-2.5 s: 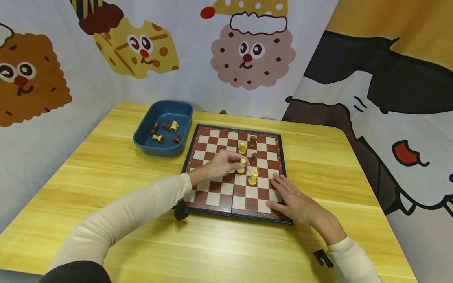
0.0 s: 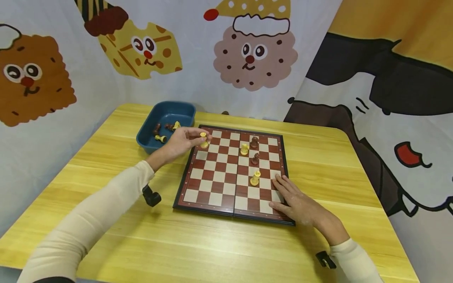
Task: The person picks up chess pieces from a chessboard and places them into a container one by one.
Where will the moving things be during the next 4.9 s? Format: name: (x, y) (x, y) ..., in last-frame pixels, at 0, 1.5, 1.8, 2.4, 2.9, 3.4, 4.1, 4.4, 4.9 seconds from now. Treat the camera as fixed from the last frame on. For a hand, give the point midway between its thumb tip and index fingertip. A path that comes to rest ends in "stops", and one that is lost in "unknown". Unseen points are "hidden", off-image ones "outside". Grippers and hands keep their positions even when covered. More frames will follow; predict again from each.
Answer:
yellow chess bishop: (204, 141) (172, 131) (169, 135) stops
left hand: (209, 137) (176, 124) (173, 122) (174, 120) (183, 121) (194, 122) (208, 126) (211, 129) (223, 135)

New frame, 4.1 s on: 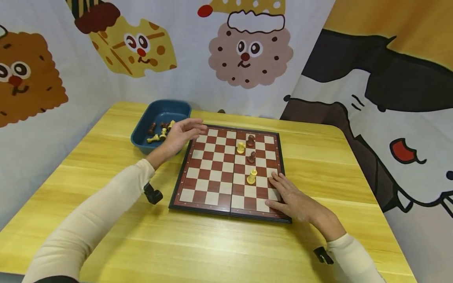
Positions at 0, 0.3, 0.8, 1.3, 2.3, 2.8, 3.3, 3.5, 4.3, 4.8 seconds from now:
yellow chess knight: (241, 148) (241, 148) (241, 148) (241, 148) (242, 148) (241, 147) (240, 141) (236, 139) (218, 131) (209, 126)
left hand: (203, 124) (207, 128) (219, 134) (234, 136) (246, 144) (245, 145) (242, 137) (239, 136) (220, 126) (211, 122)

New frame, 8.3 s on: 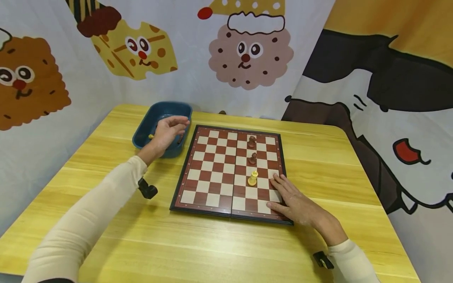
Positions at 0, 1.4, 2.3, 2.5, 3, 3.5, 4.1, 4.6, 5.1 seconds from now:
tall yellow chess queen: (253, 178) (253, 178) (253, 178) (253, 178) (253, 178) (253, 178) (254, 178) (258, 177) (252, 169)
left hand: (188, 120) (212, 132) (230, 149) (234, 153) (244, 165) (256, 175) (258, 176) (262, 172) (258, 165)

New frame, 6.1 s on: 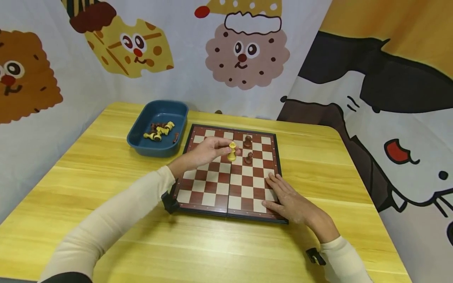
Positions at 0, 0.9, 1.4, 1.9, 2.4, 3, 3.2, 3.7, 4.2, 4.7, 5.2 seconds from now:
tall yellow chess queen: (232, 152) (191, 130) (175, 126) (165, 120) (165, 138) stops
left hand: (237, 148) (194, 125) (178, 120) (166, 115) (169, 117) (188, 123) (197, 126) (215, 139) (233, 146) (243, 146) (252, 151)

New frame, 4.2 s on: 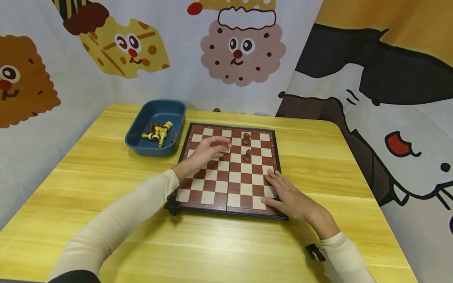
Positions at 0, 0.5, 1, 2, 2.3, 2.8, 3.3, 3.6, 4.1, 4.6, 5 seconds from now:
dark brown chess pawn: (247, 156) (247, 156) (247, 156) (248, 157) (245, 154) (236, 146) (222, 140) (209, 133) (186, 125) (171, 122) hidden
left hand: (230, 144) (240, 144) (249, 148) (253, 153) (249, 150) (239, 145) (224, 136) (211, 129) (186, 119) (171, 118) (167, 115)

